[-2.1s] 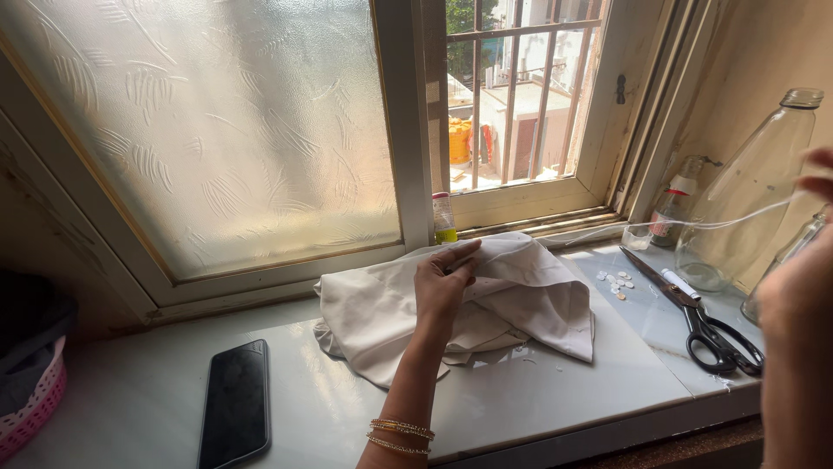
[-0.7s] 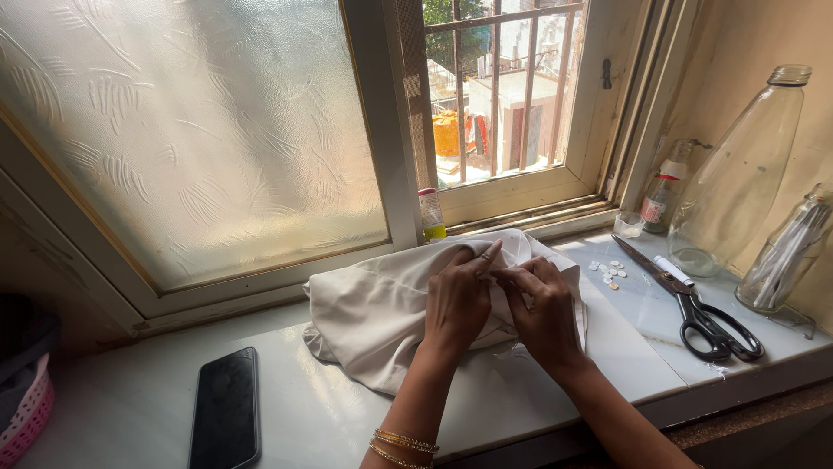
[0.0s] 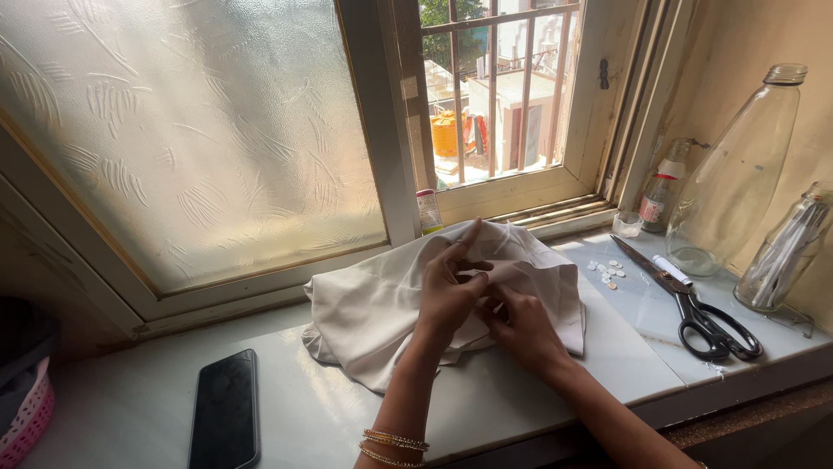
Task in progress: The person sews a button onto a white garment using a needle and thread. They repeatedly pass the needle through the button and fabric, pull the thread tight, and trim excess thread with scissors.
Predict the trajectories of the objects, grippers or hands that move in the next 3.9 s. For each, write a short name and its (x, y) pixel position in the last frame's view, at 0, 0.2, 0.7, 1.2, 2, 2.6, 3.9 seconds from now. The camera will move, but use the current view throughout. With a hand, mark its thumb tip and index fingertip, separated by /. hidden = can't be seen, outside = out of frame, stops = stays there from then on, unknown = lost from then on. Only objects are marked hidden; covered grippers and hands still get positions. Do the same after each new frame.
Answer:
needle with white thread: (499, 274) (501, 274) (507, 275) (505, 275) (758, 222) (513, 279) (485, 267)
left hand: (486, 275)/(479, 220) (493, 273)/(498, 231) (493, 265)/(493, 229) (479, 258)/(472, 221) (450, 248)/(434, 218) (460, 250)/(451, 223) (471, 258)/(465, 234)
right hand: (478, 308)/(480, 296) (489, 293)/(487, 292) (513, 275)/(508, 270) (501, 282)/(505, 278) (774, 218)/(776, 222) (529, 275)/(526, 267) (491, 274)/(488, 270)

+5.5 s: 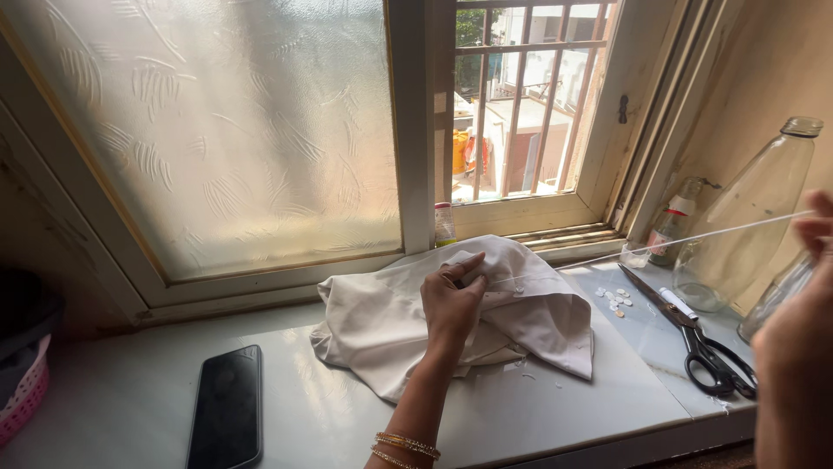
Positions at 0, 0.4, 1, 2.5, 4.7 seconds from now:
needle with white thread: (804, 214) (645, 250) (497, 284) (520, 301) (719, 257)
left hand: (484, 279)/(479, 252) (484, 275)/(480, 249) (496, 290)/(493, 254) (507, 290)/(517, 259) (472, 267)/(457, 237)

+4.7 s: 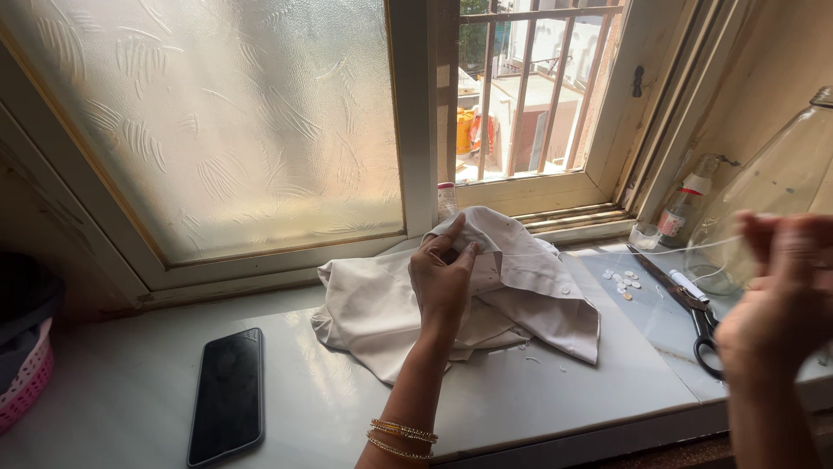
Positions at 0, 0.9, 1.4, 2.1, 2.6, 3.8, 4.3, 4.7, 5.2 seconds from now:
needle with white thread: (739, 237) (501, 267) (510, 268) (527, 270) (533, 269) (525, 269) (518, 271) (520, 271) (527, 264)
left hand: (475, 247)/(460, 216) (501, 261)/(487, 226) (508, 264)/(495, 229) (510, 270)/(503, 236) (510, 271)/(505, 236) (504, 265)/(499, 231) (506, 265)/(498, 229) (508, 268)/(501, 233) (510, 270)/(508, 239)
right hand: (729, 236)/(733, 240) (508, 276)/(505, 273) (514, 277)/(514, 271) (526, 271)/(527, 265) (528, 268)/(528, 263) (523, 271)/(523, 267) (522, 272)/(520, 266) (522, 273)/(524, 265) (528, 270)/(530, 263)

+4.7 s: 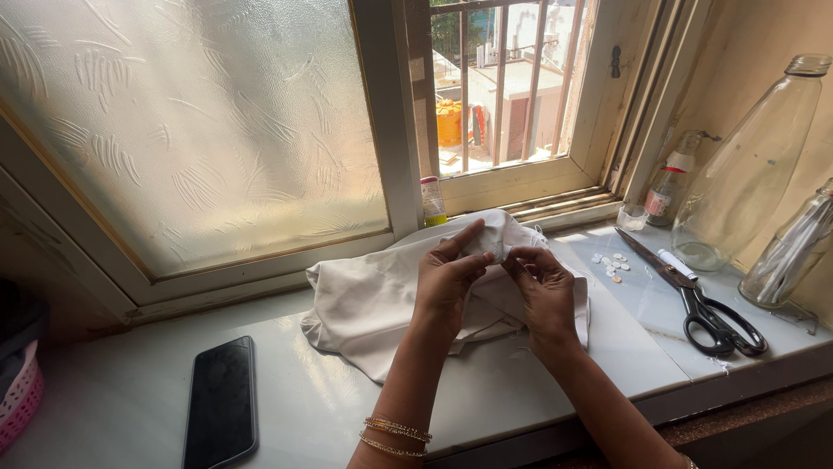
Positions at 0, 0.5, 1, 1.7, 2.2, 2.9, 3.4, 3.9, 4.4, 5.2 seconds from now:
needle with white thread: (505, 261) (511, 253) (503, 253) (654, 192) (579, 222) (493, 256) (495, 246) (493, 268) (498, 242) (496, 250)
left hand: (491, 258)/(484, 223) (493, 260)/(491, 229) (490, 257)/(478, 221) (478, 258)/(466, 220) (468, 253)/(464, 219) (494, 261)/(486, 212) (484, 258)/(495, 215) (474, 254)/(478, 211) (492, 252)/(492, 242) (491, 248)/(494, 258)
right hand: (507, 262)/(508, 254) (513, 259)/(514, 252) (504, 258)/(510, 247) (704, 191)/(712, 188) unknown

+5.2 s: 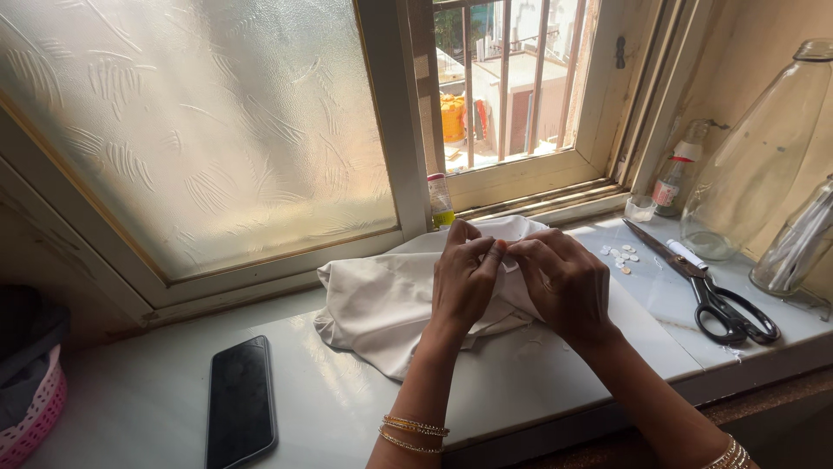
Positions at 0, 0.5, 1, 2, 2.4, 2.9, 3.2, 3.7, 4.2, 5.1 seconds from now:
needle with white thread: (505, 244) (728, 182) (628, 211) (497, 248) (501, 248) (510, 245) (509, 244) (508, 241) (522, 237) hidden
left hand: (499, 241)/(502, 251) (458, 223)/(459, 230) (464, 225)/(467, 233) (481, 233)/(490, 238) (487, 237)/(494, 241) (496, 241)/(500, 251) (500, 246)/(494, 247) (496, 238)/(495, 247) (506, 234)/(508, 249) (450, 233)/(446, 243)
right hand: (519, 251)/(519, 246) (765, 177)/(763, 181) unknown

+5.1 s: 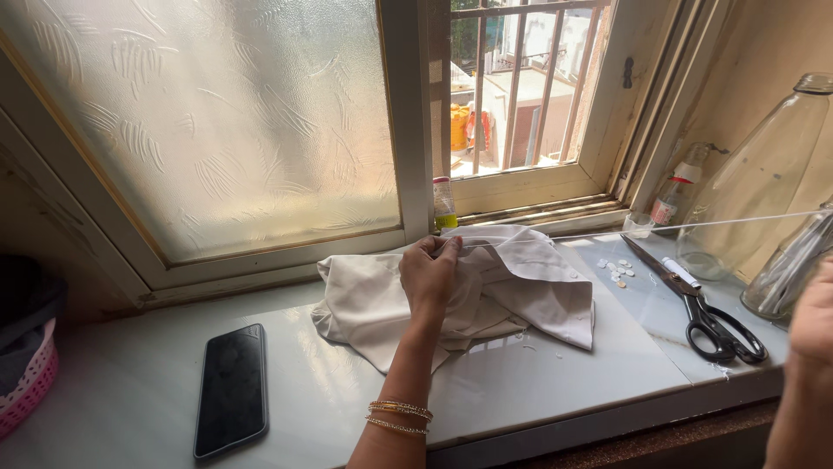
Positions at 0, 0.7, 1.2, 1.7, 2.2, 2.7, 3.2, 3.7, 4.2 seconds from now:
large black-handled scissors: (695, 301) (695, 301) (691, 296) (689, 296) (590, 318) (546, 312) (537, 302) (528, 293) (533, 300)
left hand: (457, 237)/(452, 247) (466, 233)/(460, 240) (471, 234)/(473, 243) (469, 234)/(468, 248) (455, 232)/(461, 242) (454, 233)/(459, 241) (455, 231)/(463, 239) (461, 232)/(470, 239) (461, 231)/(471, 237)

